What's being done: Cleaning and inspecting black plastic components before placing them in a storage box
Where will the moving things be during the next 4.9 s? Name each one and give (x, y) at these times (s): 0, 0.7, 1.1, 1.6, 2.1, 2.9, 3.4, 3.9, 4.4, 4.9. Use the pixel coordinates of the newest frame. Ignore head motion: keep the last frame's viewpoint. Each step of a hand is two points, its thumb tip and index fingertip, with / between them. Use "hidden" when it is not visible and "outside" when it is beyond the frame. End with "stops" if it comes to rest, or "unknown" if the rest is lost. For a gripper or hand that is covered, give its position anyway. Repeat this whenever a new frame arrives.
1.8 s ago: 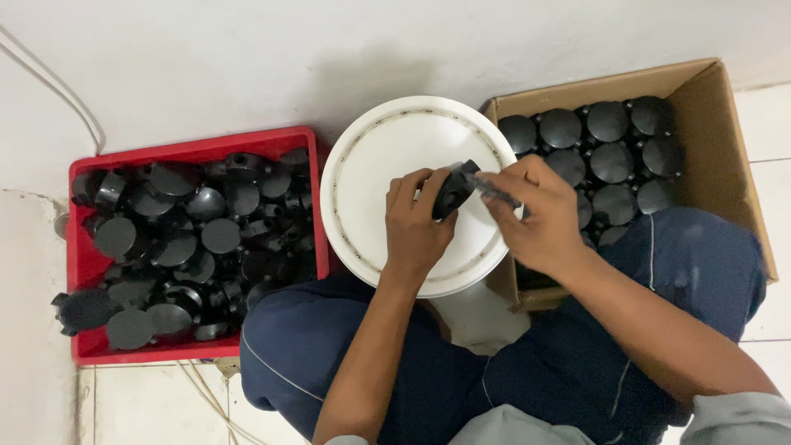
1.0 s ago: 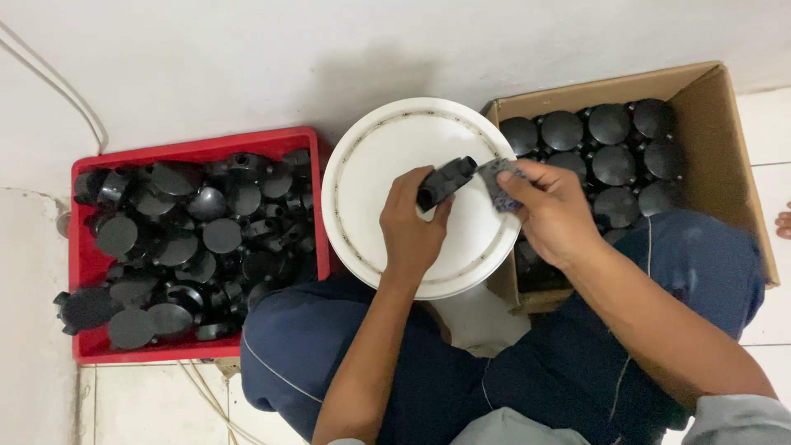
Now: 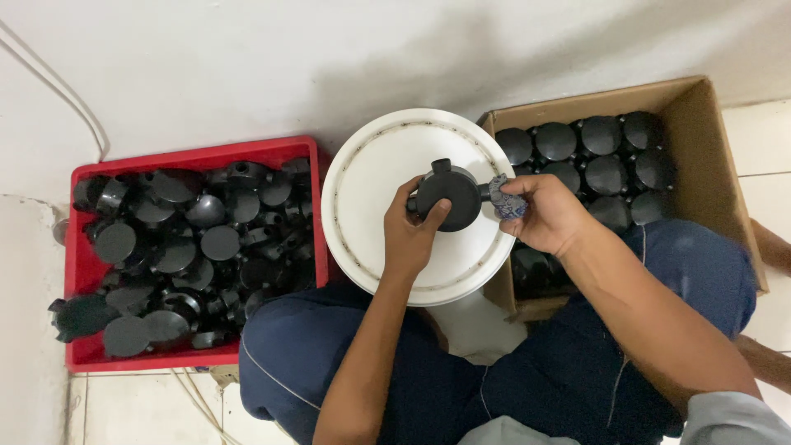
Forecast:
black round plastic junction box: (449, 198) (441, 204) (440, 203) (441, 206) (448, 205) (432, 193) (437, 197) (411, 204) (483, 214) (729, 194)
small blue-grey cloth pad: (506, 198) (456, 187) (461, 196) (460, 210) (461, 216) (443, 215) (440, 206) (449, 208) stops
left hand: (447, 198)/(425, 177) (464, 233)/(412, 175) (458, 229)/(401, 173) (456, 227)/(395, 173) (446, 228)/(417, 170) (401, 195)/(439, 189) (404, 202)/(439, 200) (369, 200)/(399, 193) (439, 193)/(460, 196) (676, 211)/(663, 183)
right hand: (503, 190)/(500, 186) (470, 187)/(456, 179) (463, 221)/(451, 216) (463, 235)/(452, 228) (470, 242)/(458, 238) (450, 242)/(432, 237) (443, 230)/(423, 226) (457, 226)/(445, 221) (505, 217)/(504, 176) (754, 216)/(760, 177)

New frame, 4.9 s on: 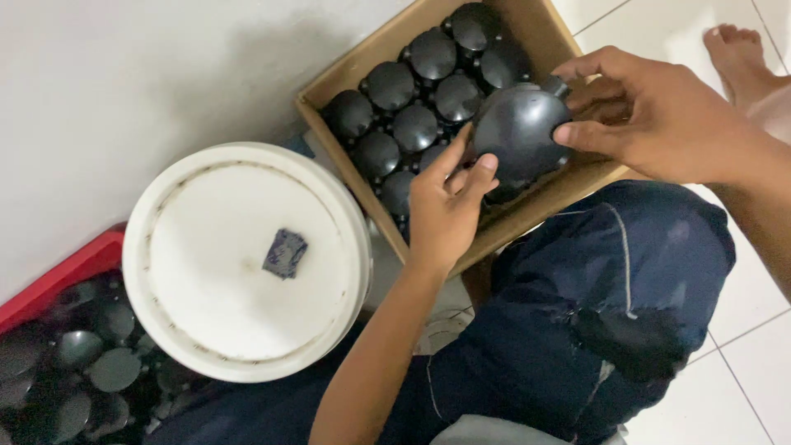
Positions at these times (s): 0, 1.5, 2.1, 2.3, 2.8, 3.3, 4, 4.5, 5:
black round plastic junction box: (522, 131) (547, 152) (537, 151) (535, 146) (537, 153) (537, 153) (537, 153) hidden hidden
left hand: (490, 161)/(473, 124) (553, 173)/(531, 165) (541, 179)/(531, 170) (520, 151)/(512, 138) (500, 38)/(509, 9) (474, 56)/(488, 31) (446, 34)/(436, 24) outside (20, 439)/(27, 436)
right hand: (560, 140)/(554, 84) (563, 158)/(581, 164) (552, 151)/(583, 156) (530, 113)/(547, 83) (514, 87)/(520, 61) (517, 87)/(520, 57) (508, 63)/(504, 27) (173, 171)/(118, 127) (35, 366)/(16, 348)

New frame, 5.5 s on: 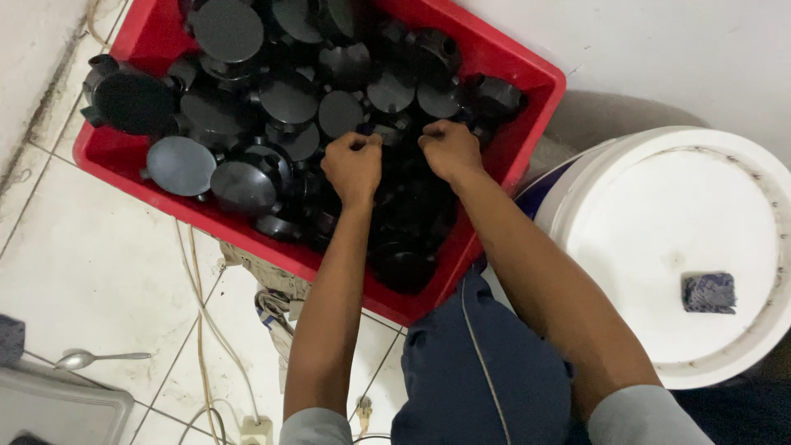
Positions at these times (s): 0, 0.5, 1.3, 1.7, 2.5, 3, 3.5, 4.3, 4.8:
black round plastic junction box: (393, 136) (387, 138) (637, 146) (781, 314) (748, 291) (754, 299) (742, 296) (747, 289) (740, 286)
small blue-grey cloth pad: (708, 292) (708, 292) (708, 292) (708, 292) (695, 299) (779, 315) (753, 263) (707, 260) (687, 253)
left hand: (371, 142)/(374, 142) (368, 128)/(362, 132) (569, 175)/(562, 144) (764, 241)/(722, 230) (772, 250)/(727, 198) (709, 332)/(745, 233) (687, 325)/(716, 228) (687, 308)/(707, 210) (681, 307)/(704, 209)
right hand: (421, 137)/(425, 130) (394, 141)/(402, 135) (631, 189)/(665, 168) outside (722, 329)/(724, 304) outside (781, 293)/(786, 277) (709, 305)/(689, 283) (708, 290)/(692, 271)

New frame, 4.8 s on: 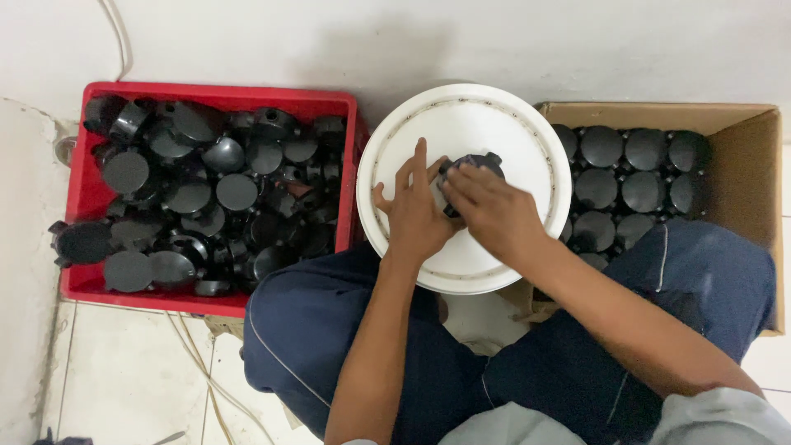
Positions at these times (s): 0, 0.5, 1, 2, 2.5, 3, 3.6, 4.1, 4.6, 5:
black round plastic junction box: (470, 183) (466, 186) (469, 184) (473, 184) (476, 182) (482, 187) stops
small blue-grey cloth pad: (450, 176) (479, 154) (486, 156) (485, 194) (535, 168) (507, 168) (502, 176) (527, 196) (473, 196) (479, 207)
left hand: (465, 216)/(421, 143) (468, 221)/(421, 145) (468, 220)/(422, 143) (470, 219)/(425, 144) (477, 204)/(457, 159) (476, 210)/(475, 154) (478, 219)/(488, 163) (477, 215)/(473, 171) (481, 216)/(485, 187) (476, 216)/(484, 182)
right hand: (462, 196)/(446, 188) (478, 180)/(461, 173) (497, 177)/(478, 165) (493, 216)/(476, 208) (536, 173)/(539, 156) (526, 171)/(506, 169) (515, 181)/(499, 183) (546, 193)/(523, 197) (495, 213)/(475, 208) (499, 223)/(477, 223)

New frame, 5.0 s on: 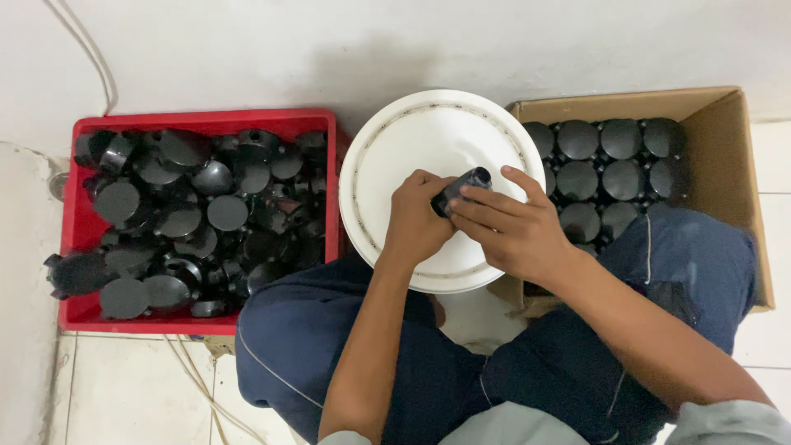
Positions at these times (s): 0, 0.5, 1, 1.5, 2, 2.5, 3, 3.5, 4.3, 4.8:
small blue-grey cloth pad: (455, 205) (510, 187) (482, 199) (485, 202) (507, 173) (513, 206) (519, 157) (519, 194) (521, 179) (500, 184)
left hand: (456, 215)/(461, 182) (461, 204)/(449, 168) (460, 206)/(458, 177) (457, 197)/(456, 172) (476, 208)/(464, 172) (464, 207)/(478, 182) (464, 202)/(448, 159) (465, 210)/(474, 176) (479, 237)/(441, 154) (472, 227)/(426, 150)
right hand: (475, 219)/(454, 221) (504, 192)/(507, 171) (495, 205)/(484, 196) (488, 206)/(473, 199) (518, 179)/(502, 164) (514, 196)/(496, 190) (529, 159)/(517, 144) (514, 183)/(504, 180) (507, 176)/(511, 163) (478, 212)/(462, 206)

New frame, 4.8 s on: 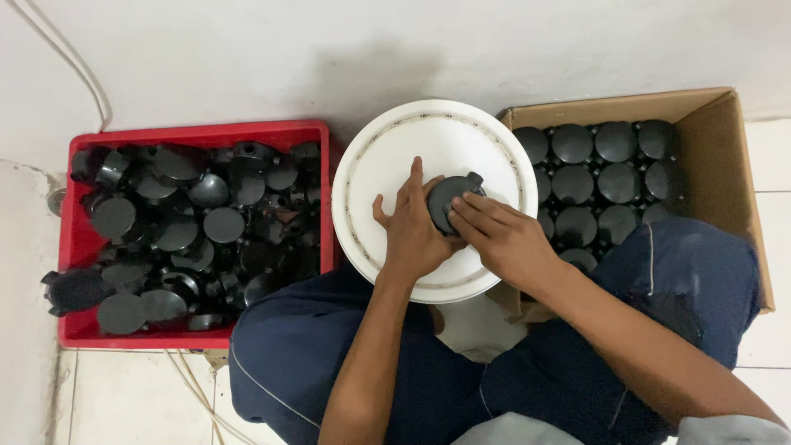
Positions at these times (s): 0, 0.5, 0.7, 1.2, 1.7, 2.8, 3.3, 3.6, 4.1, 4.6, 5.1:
black round plastic junction box: (455, 203) (458, 204) (459, 206) (459, 204) (456, 203) (451, 201) (460, 202) (435, 185) (538, 207) (596, 170) (537, 145)
small blue-grey cloth pad: (491, 195) (471, 201) (476, 183) (473, 181) (472, 178) hidden (491, 200) (488, 206) (481, 215) stops
left hand: (465, 238)/(416, 163) (463, 233)/(412, 162) (471, 239)/(417, 163) (473, 239)/(419, 163) (471, 236)/(417, 163) (468, 230)/(412, 163) (472, 234)/(417, 163) (461, 214)/(406, 158) (504, 195)/(553, 213) (591, 185)/(578, 186) (548, 170)/(530, 166)
right hand: (469, 225)/(453, 219) (468, 237)/(450, 230) (489, 206)/(470, 193) (488, 207)/(469, 190) (486, 202)/(468, 191) (453, 199)/(435, 191) (508, 220)/(486, 207) (490, 233)/(469, 220) (549, 225)/(562, 175) (609, 178)/(626, 164) (546, 152)/(558, 151)

